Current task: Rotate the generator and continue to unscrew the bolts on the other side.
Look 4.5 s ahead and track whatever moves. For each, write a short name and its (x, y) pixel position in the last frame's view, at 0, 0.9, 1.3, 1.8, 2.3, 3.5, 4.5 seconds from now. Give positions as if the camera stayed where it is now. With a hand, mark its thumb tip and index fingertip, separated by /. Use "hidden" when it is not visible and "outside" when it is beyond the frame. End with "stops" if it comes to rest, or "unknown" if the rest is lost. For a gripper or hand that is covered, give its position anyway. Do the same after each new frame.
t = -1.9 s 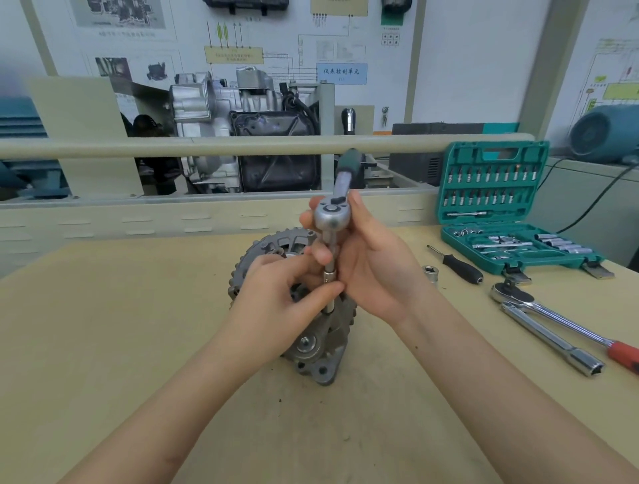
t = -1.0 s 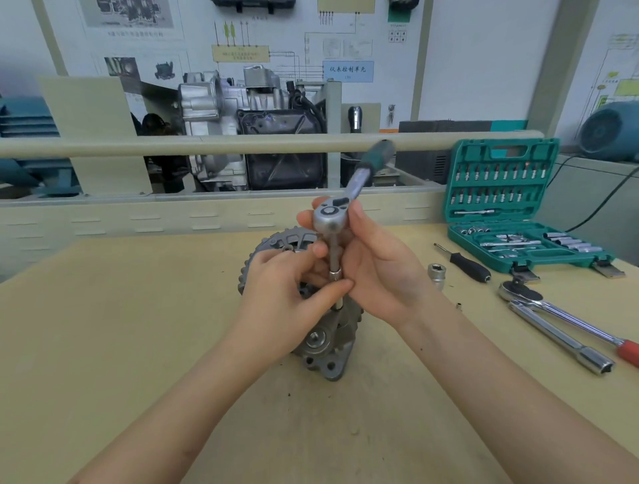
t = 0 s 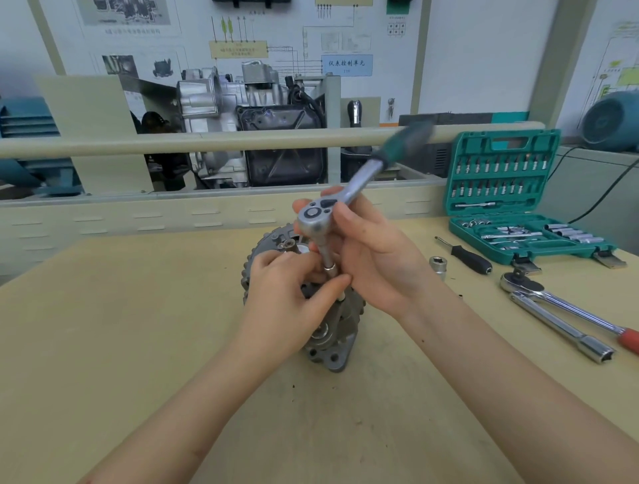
green-handled ratchet wrench with socket extension: (357, 182) (354, 178) (361, 181) (383, 182) (387, 183) (343, 179) (354, 178)
left hand: (353, 274)/(335, 286) (356, 278)/(340, 284) (352, 277)/(344, 283) (352, 275)/(344, 283) (353, 276)/(340, 282) (352, 279)/(341, 285) (353, 279)/(352, 280)
right hand: (334, 207)/(319, 196) (355, 178)/(318, 192) (361, 178)/(321, 199) (362, 178)/(329, 185) (355, 181)/(321, 186) (342, 179)/(309, 191) (348, 180)/(314, 197)

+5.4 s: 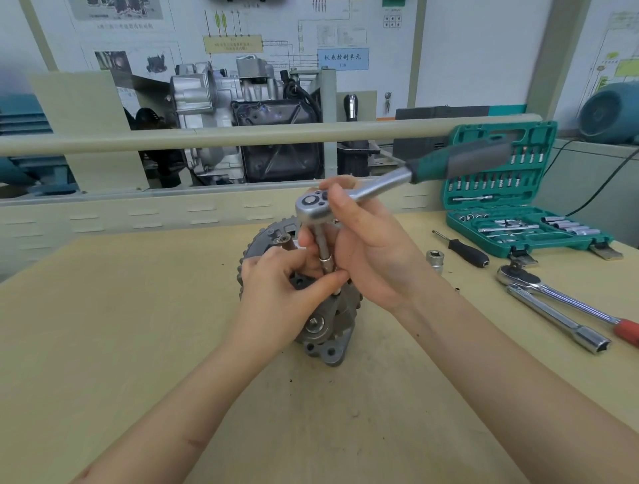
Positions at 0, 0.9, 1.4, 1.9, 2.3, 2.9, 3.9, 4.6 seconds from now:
green-handled ratchet wrench with socket extension: (379, 185) (377, 182) (363, 175) (346, 174) (377, 180) (342, 172) (331, 171) (350, 168)
left hand: (354, 272)/(338, 280) (358, 270)/(337, 286) (342, 267)/(345, 267) (342, 266)/(347, 263) (343, 265)/(342, 267) (344, 270)/(345, 271) (340, 274)/(339, 285) (343, 274)/(343, 281)
right hand: (329, 193)/(317, 192) (320, 209)/(324, 181) (345, 178)/(316, 185) (348, 176)/(315, 182) (345, 183)/(314, 180) (342, 179)/(307, 188) (335, 184)/(298, 186) (342, 178)/(310, 190)

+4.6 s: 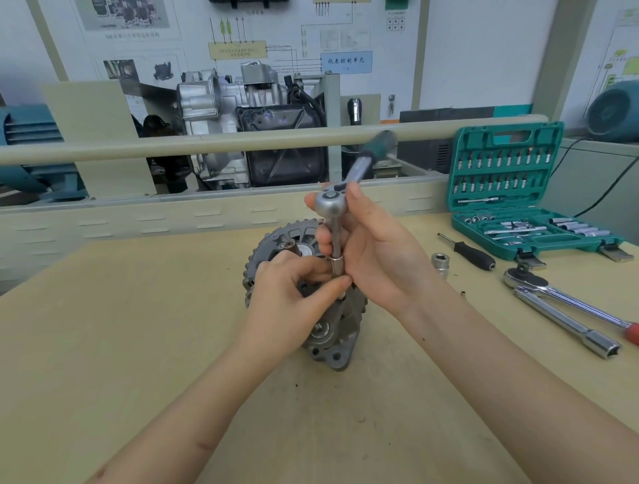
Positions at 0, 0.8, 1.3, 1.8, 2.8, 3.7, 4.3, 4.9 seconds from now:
green-handled ratchet wrench with socket extension: (354, 175) (342, 174) (347, 175) (347, 176) (363, 177) (387, 184) (376, 175) (356, 173)
left hand: (348, 279)/(349, 286) (351, 282)/(337, 290) (349, 283)/(340, 289) (352, 284)/(339, 289) (355, 281)/(342, 286) (352, 268)/(338, 274) (351, 260)/(347, 258) (352, 263)/(351, 265)
right hand: (346, 184)/(315, 196) (341, 189)/(306, 193) (337, 190)/(308, 193) (337, 188)/(305, 195) (340, 188)/(319, 195) (340, 193)/(340, 192) (356, 177)/(338, 180) (346, 170)/(327, 185)

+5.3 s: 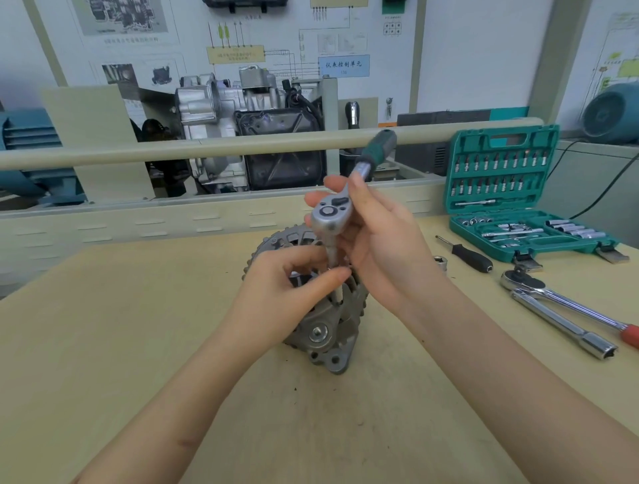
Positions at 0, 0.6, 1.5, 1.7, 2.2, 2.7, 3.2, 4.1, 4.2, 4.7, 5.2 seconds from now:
green-handled ratchet wrench with socket extension: (356, 178) (369, 176) (367, 184) (383, 182) (379, 175) (391, 192) (374, 179) (373, 180) (351, 178) (294, 213) (240, 321)
left hand: (347, 268)/(352, 273) (351, 268)/(349, 264) (359, 273)/(357, 269) (354, 263)/(334, 270) (358, 270)/(337, 275) (349, 268)/(347, 264) (348, 270)/(345, 275) (353, 280)/(348, 279) (349, 281)/(344, 288) (342, 277)/(353, 272) (354, 250)/(383, 281)
right hand: (344, 176)/(323, 185) (349, 170)/(335, 189) (365, 165)/(342, 181) (353, 169)/(344, 182) (355, 166)/(344, 179) (338, 187)/(311, 190) (357, 173)/(311, 208) (349, 178)/(306, 211) (329, 179)/(289, 225) (279, 244)/(269, 252) (291, 151)/(263, 108)

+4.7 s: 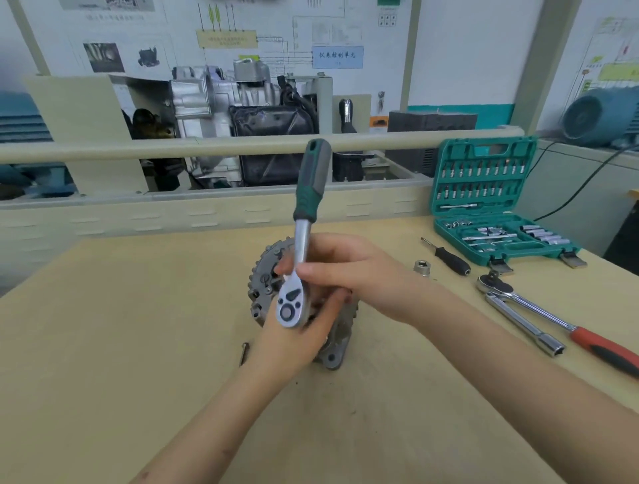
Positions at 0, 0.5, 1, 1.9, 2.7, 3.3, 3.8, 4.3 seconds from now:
green-handled ratchet wrench with socket extension: (302, 239) (255, 332) (338, 202) (359, 240) (345, 242) (353, 236) (361, 237) (413, 261)
left hand: (340, 292)/(351, 291) (351, 270)/(376, 300) (346, 245)/(350, 267) (351, 270)/(333, 282) (345, 291)/(347, 294) (341, 290)/(352, 282) (349, 294)/(345, 289) (350, 291)/(328, 295)
right hand: (290, 269)/(281, 276) (308, 206)/(287, 174) (321, 231)/(309, 214) (322, 256)/(338, 241) (325, 270)/(333, 240) (335, 249)/(360, 242) (342, 255)/(351, 230) (337, 256)/(352, 233)

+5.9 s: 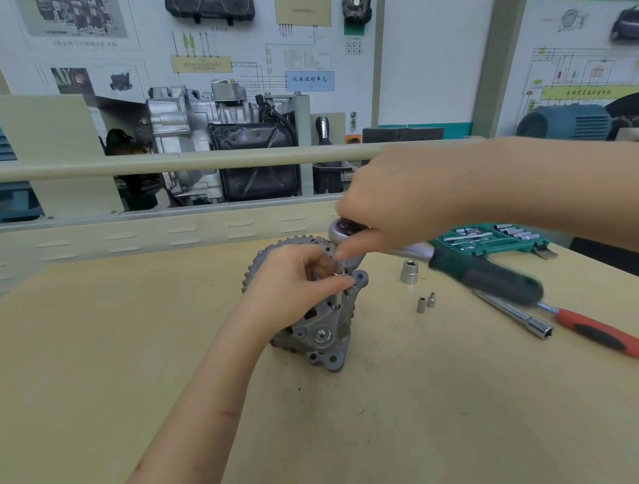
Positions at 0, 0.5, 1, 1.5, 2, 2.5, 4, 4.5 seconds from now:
green-handled ratchet wrench with socket extension: (414, 250) (412, 249) (326, 236) (316, 238) (317, 234) (325, 230) (333, 231) (327, 233)

